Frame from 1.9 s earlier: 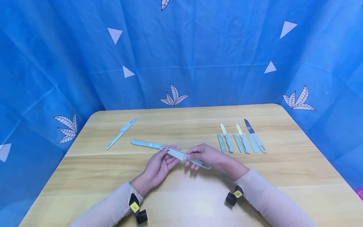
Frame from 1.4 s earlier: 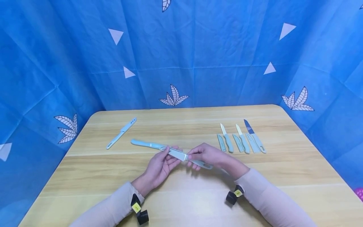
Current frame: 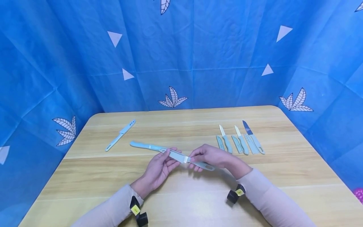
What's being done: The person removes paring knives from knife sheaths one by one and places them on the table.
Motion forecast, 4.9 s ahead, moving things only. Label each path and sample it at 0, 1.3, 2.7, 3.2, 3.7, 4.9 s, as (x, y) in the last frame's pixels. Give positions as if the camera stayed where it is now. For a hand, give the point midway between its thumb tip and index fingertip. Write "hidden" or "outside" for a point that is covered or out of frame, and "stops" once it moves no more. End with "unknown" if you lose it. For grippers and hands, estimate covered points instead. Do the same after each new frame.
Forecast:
large light blue paring knife: (192, 160) (194, 161) (197, 161) (199, 160) (200, 159) (206, 160)
wide light blue slotted knife sheath: (176, 156) (174, 155) (171, 153) (170, 152) (169, 151) (167, 151)
left hand: (169, 150) (166, 148) (163, 145) (162, 144) (161, 143) (158, 144)
right hand: (188, 162) (190, 163) (194, 162) (196, 162) (197, 161) (204, 162)

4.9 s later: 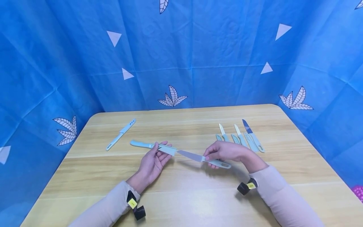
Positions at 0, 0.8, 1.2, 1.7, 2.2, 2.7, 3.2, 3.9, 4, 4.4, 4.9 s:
large light blue paring knife: (205, 160) (209, 155) (209, 149) (210, 145) (210, 141) (210, 136) (211, 134) stops
wide light blue slotted knife sheath: (167, 150) (167, 148) (169, 146) (172, 143) (175, 139) (181, 137) (185, 134) (191, 132) (192, 131) (196, 131) (198, 132)
left hand: (158, 143) (159, 141) (161, 138) (165, 136) (169, 131) (175, 128) (180, 126) (187, 122) (189, 122) (192, 122) (195, 124)
right hand: (203, 161) (207, 156) (208, 151) (208, 147) (209, 143) (209, 138) (209, 134) stops

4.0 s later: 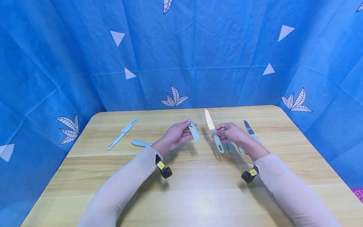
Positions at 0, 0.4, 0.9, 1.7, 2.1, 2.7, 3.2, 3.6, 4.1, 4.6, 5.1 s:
wide light blue slotted knife sheath: (194, 132) (197, 132) (200, 133) (202, 135) (204, 139) (206, 142) (206, 142) stops
left hand: (191, 122) (194, 122) (197, 124) (200, 127) (203, 131) (204, 135) (203, 137) (202, 138) stops
right hand: (212, 132) (213, 132) (212, 132) (211, 133) (211, 135) (211, 137) (209, 137) stops

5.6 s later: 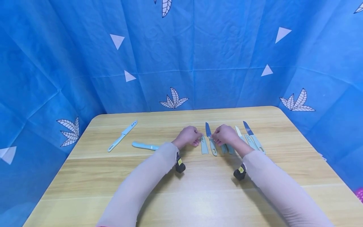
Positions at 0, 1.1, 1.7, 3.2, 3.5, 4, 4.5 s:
left hand: (199, 138) (189, 132) (182, 132) (156, 140) (155, 142) (155, 145) (157, 150)
right hand: (210, 138) (210, 133) (203, 135) (176, 142) (172, 143) (168, 145) (166, 145)

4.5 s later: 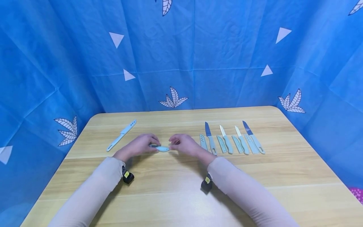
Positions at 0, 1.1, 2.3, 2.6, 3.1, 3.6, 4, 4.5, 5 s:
small light blue paring knife: (152, 147) (154, 142) (154, 140) (155, 141) (158, 143) (161, 146) (165, 146) (168, 148) (170, 149)
narrow light blue knife sheath: (161, 148) (161, 139) (153, 128) (153, 128) (153, 131) (155, 136) (158, 139) (160, 142) (162, 144)
left hand: (157, 149) (158, 143) (154, 130) (154, 130) (154, 133) (156, 134) stops
right hand: (166, 145) (162, 145) (156, 145) (156, 145) (156, 149) (158, 151) (162, 150) (166, 151) (168, 152)

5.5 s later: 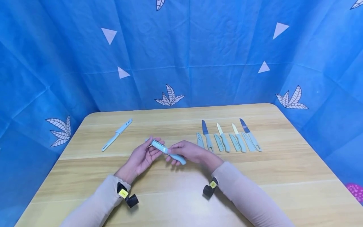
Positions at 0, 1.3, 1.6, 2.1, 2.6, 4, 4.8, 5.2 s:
small light blue paring knife: (167, 151) (170, 153) (170, 154) (172, 154) (172, 154) (174, 154) (177, 153) (178, 153)
right hand: (164, 153) (167, 155) (167, 156) (168, 156) (168, 156) (171, 157) (173, 157) (174, 156)

